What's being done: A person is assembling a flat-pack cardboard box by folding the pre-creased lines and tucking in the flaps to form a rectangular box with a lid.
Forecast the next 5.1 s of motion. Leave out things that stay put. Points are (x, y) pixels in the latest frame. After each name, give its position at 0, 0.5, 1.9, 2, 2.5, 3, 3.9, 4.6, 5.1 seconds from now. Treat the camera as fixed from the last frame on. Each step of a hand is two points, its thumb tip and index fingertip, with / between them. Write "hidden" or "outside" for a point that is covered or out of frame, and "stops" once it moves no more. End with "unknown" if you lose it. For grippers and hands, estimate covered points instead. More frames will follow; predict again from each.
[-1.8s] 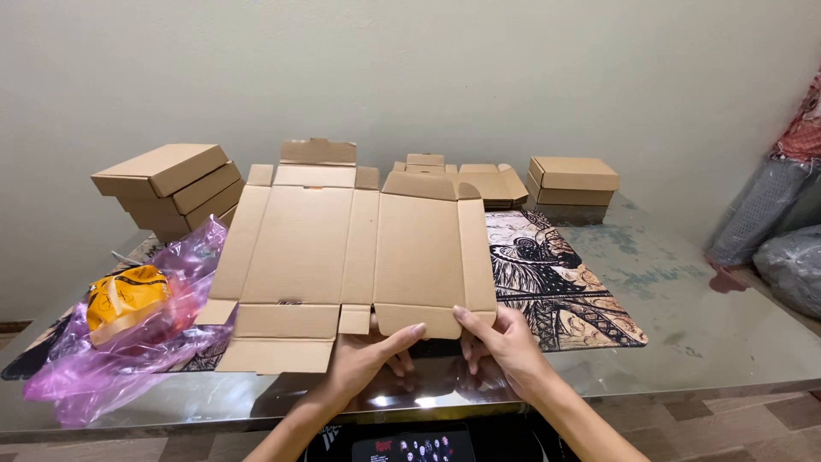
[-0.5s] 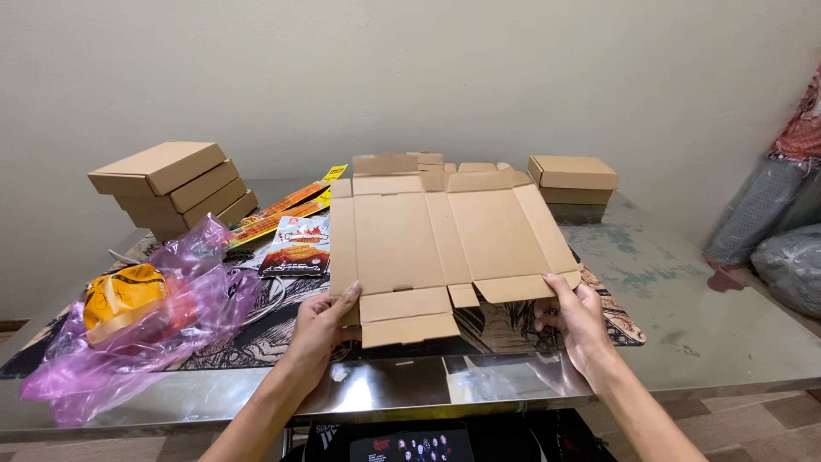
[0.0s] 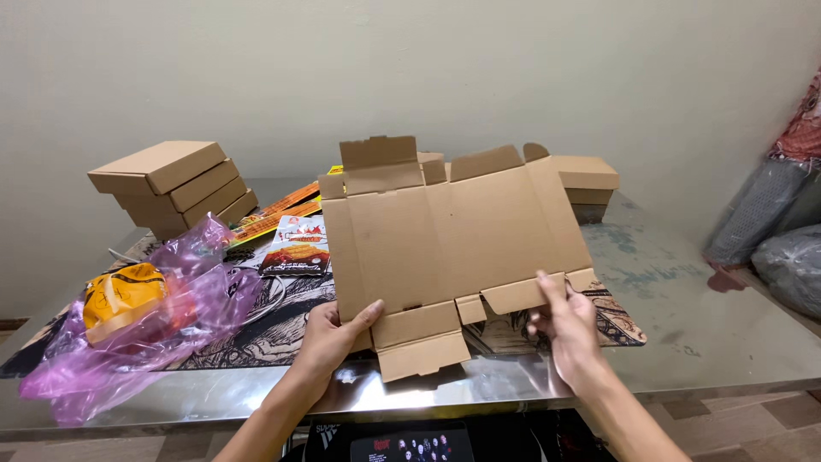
flat unfolded cardboard box blank: (452, 243) (445, 249) (449, 246) (450, 248) (457, 241) (468, 242) (434, 226) (443, 229) (459, 241)
left hand: (378, 307)/(382, 302) (370, 296)/(366, 295) (392, 316)/(387, 304) (393, 317)/(387, 306) (397, 322)/(389, 305) (405, 327)/(396, 306) (396, 316)/(387, 295) (402, 322)/(394, 301) (418, 365)/(411, 317)
right hand: (537, 273)/(548, 291) (512, 286)/(520, 292) (489, 290)/(495, 300) (489, 290)/(492, 300) (476, 297)/(484, 308) (462, 310)/(465, 324) (453, 321)/(455, 331) (448, 333)/(445, 343) (443, 337)/(439, 312)

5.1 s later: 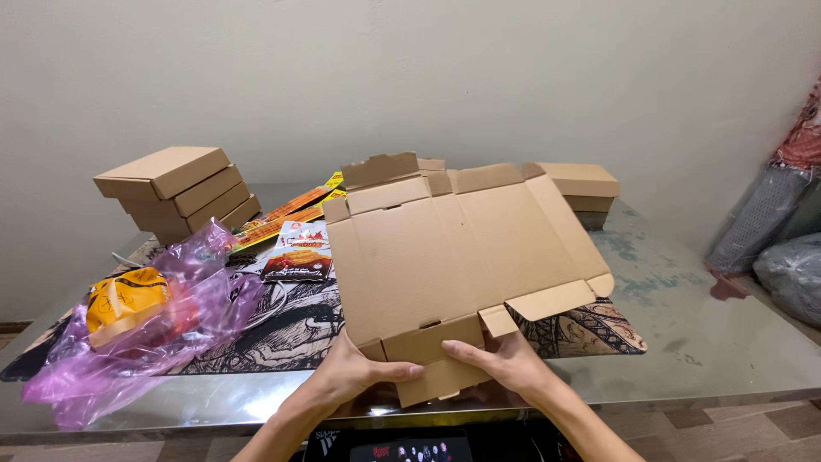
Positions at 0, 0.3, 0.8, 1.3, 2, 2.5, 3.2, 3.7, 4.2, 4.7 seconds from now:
flat unfolded cardboard box blank: (462, 249) (463, 250) (466, 255) (462, 255) (462, 244) (439, 234) (409, 239) (416, 242) (390, 247) (396, 228)
left hand: (421, 372)/(414, 324) (419, 373)/(414, 324) (426, 375)/(412, 320) (417, 358)/(401, 316) (407, 342)/(390, 313) (399, 327)/(384, 313) (408, 342)/(401, 318) (402, 328)/(385, 302) (413, 344)/(410, 368) (410, 334)/(404, 363)
right hand: (446, 344)/(442, 320) (444, 345)/(440, 327) (458, 324)/(454, 311) (458, 330)/(454, 314) (445, 357)/(450, 362) (448, 347)/(445, 351) (469, 318)/(464, 322) (457, 334)/(458, 337) (477, 309)/(471, 311) (453, 331)/(466, 352)

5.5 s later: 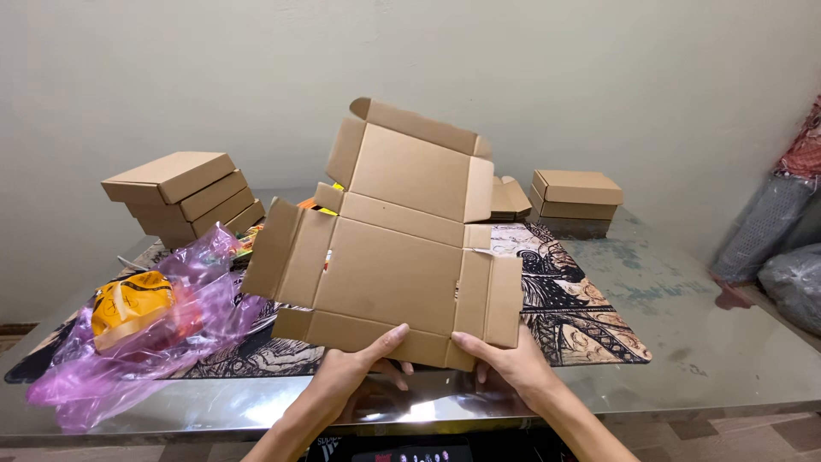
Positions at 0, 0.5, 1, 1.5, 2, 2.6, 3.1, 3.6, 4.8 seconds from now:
flat unfolded cardboard box blank: (400, 230) (409, 228) (424, 223) (422, 216) (424, 221) (428, 223) (428, 236) (427, 258) (425, 250)
left hand: (406, 329)/(408, 368) (382, 313)/(385, 309) (383, 312)/(382, 311) (381, 314)/(383, 311) (394, 329)/(390, 318) (393, 324)/(390, 323) (393, 318)/(395, 323) (381, 313)/(375, 301) (389, 313)/(392, 330)
right hand: (455, 338)/(464, 340) (489, 308)/(492, 303) (493, 304)/(498, 301) (490, 306)/(500, 306) (496, 305)/(499, 304) (492, 309)/(506, 307) (491, 308)/(506, 302) (485, 315)/(488, 326) (483, 314)/(482, 329)

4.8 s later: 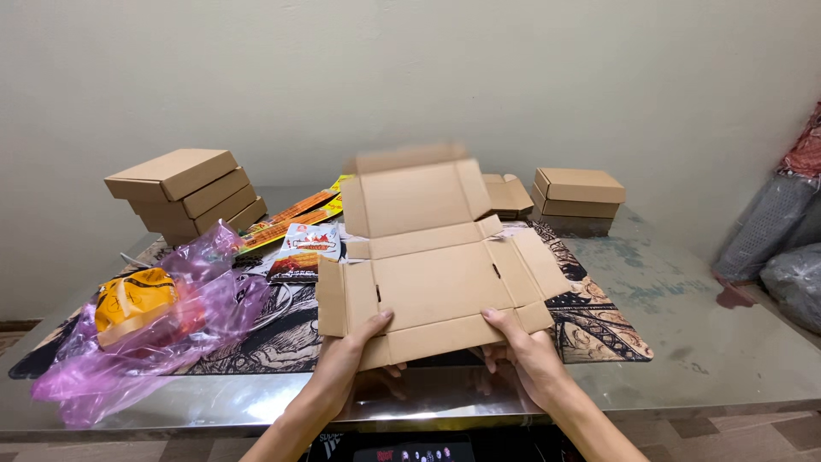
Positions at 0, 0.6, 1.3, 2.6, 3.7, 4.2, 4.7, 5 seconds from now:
flat unfolded cardboard box blank: (427, 248) (429, 275) (428, 272) (440, 263) (404, 280) (411, 291) (429, 324) (428, 326)
left hand: (391, 310)/(394, 327) (393, 313)/(398, 330) (393, 312)/(395, 327) (343, 297)/(382, 284) (390, 322)/(375, 303) (396, 328)/(383, 309) (395, 316)/(389, 310) (390, 322)/(389, 314)
right hand: (485, 312)/(483, 326) (485, 311)/(480, 321) (485, 311)/(483, 320) (499, 308)/(509, 319) (482, 315)/(480, 304) (523, 290)/(529, 282) (464, 331)/(457, 298) (456, 340)/(449, 298)

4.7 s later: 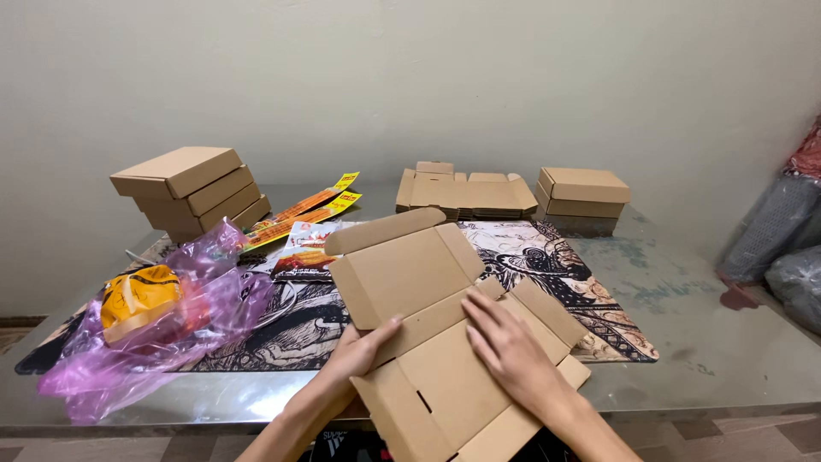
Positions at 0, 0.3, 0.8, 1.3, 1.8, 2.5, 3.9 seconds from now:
flat unfolded cardboard box blank: (434, 326) (432, 328) (432, 336) (431, 333) (432, 338) (436, 340) (438, 349)
left hand: (400, 317)/(393, 311) (395, 323)/(393, 315) (398, 326)/(391, 319) (398, 328)/(393, 319) (386, 318)/(381, 314) (371, 316)/(314, 260) (439, 390)/(455, 344)
right hand: (468, 333)/(461, 299) (461, 342)/(454, 300) (451, 346)/(454, 303) (450, 344)/(457, 305) (460, 345)/(471, 339) (460, 342)/(470, 338) (455, 346)/(440, 319)

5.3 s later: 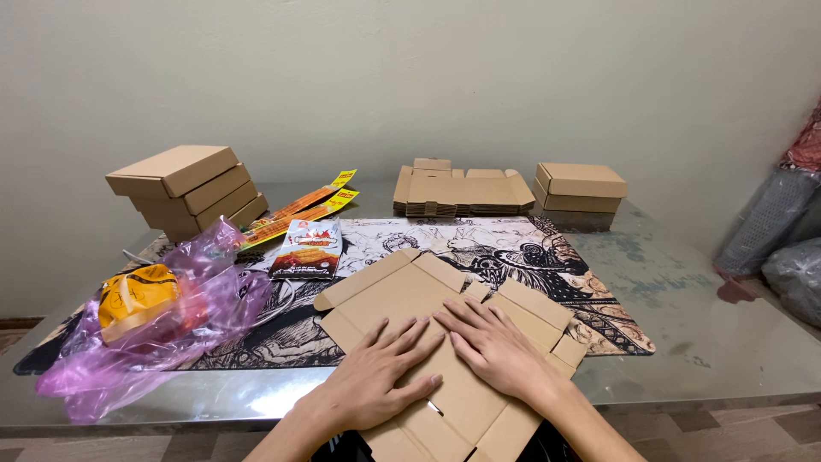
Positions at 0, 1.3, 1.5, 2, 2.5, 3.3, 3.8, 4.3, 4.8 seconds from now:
flat unfolded cardboard box blank: (436, 341) (431, 335) (427, 328) (421, 315) (449, 302) (407, 270) (392, 254) (386, 272) (378, 266)
left hand: (438, 383)/(447, 333) (374, 321)/(355, 287) (372, 320)/(346, 291) (367, 317)/(328, 294) (347, 308)/(328, 271) (399, 311)/(411, 320) (388, 309)/(405, 317) (386, 303)/(393, 308) (383, 308)/(390, 308)
right hand: (454, 339)/(435, 313) (473, 320)/(471, 318) (513, 309)/(525, 328) (525, 317)/(540, 336) (544, 315)/(551, 275) (505, 305)/(522, 272) (497, 302)/(487, 299) (488, 311)/(481, 314) (488, 304)/(473, 304)

